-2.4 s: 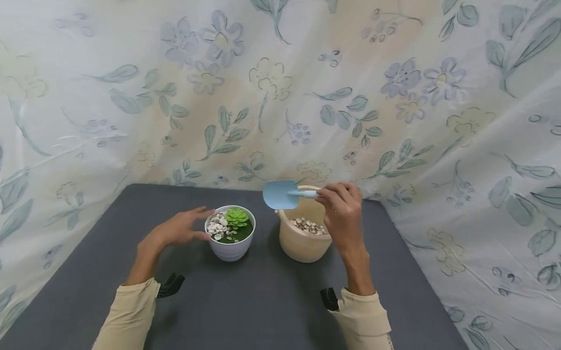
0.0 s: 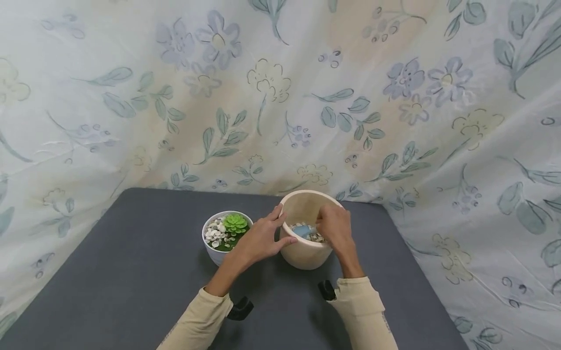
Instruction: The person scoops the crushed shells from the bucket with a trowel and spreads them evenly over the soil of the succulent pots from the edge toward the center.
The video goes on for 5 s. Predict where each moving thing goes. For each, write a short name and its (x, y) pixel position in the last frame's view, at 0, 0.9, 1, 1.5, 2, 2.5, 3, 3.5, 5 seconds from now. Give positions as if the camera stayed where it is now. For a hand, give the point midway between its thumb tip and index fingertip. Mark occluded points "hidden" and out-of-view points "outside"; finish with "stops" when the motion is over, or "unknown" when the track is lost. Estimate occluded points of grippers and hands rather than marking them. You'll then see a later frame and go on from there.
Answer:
light blue plastic trowel: (306, 230) (323, 218) (326, 218) (336, 218) (327, 217) (307, 215) (290, 217) (276, 219) (233, 216)
left hand: (293, 227) (292, 226) (292, 226) (288, 221) (278, 220) (266, 219) (246, 222) (226, 228) (213, 236)
right hand: (327, 224) (345, 213) (349, 214) (363, 216) (355, 213) (336, 210) (316, 211) (300, 212) (252, 211)

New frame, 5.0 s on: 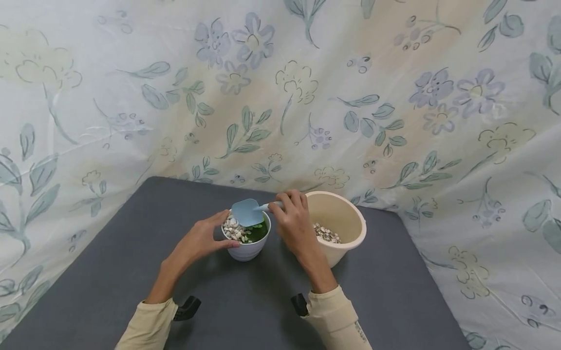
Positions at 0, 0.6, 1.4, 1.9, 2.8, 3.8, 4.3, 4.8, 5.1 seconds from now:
light blue plastic trowel: (256, 210) (306, 201) (351, 213) (344, 221) (325, 228) (348, 220) (357, 224) (352, 223) (341, 221)
left hand: (234, 228) (236, 221) (303, 216) (310, 224) (308, 224) (305, 218) (307, 217) (300, 217) (293, 217)
right hand: (274, 207) (331, 205) (369, 210) (358, 217) (336, 225) (372, 220) (386, 225) (380, 224) (370, 221)

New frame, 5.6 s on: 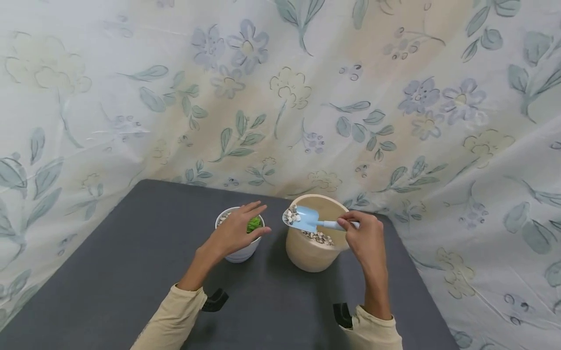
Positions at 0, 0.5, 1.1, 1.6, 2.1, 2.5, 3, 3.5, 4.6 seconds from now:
light blue plastic trowel: (315, 222) (298, 217) (276, 221) (258, 223) (251, 216) (283, 216) (337, 221) (341, 220) (318, 228)
left hand: (269, 219) (253, 220) (238, 224) (230, 228) (232, 225) (250, 224) (295, 225) (302, 225) (302, 227)
right hand: (342, 220) (324, 215) (302, 216) (278, 216) (269, 215) (305, 214) (365, 222) (354, 218) (337, 221)

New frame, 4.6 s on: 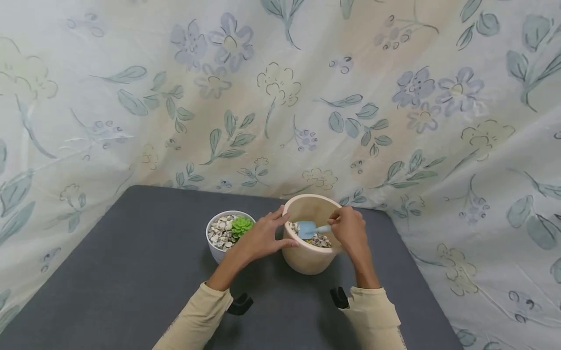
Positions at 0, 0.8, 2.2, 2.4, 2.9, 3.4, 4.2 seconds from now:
light blue plastic trowel: (314, 229) (335, 225) (289, 223) (282, 224) (266, 227) (258, 223) (324, 218)
left hand: (296, 229) (292, 225) (254, 226) (248, 227) (234, 231) (231, 232) (232, 235)
right hand: (332, 221) (362, 221) (315, 215) (306, 216) (289, 218) (275, 217) (340, 209)

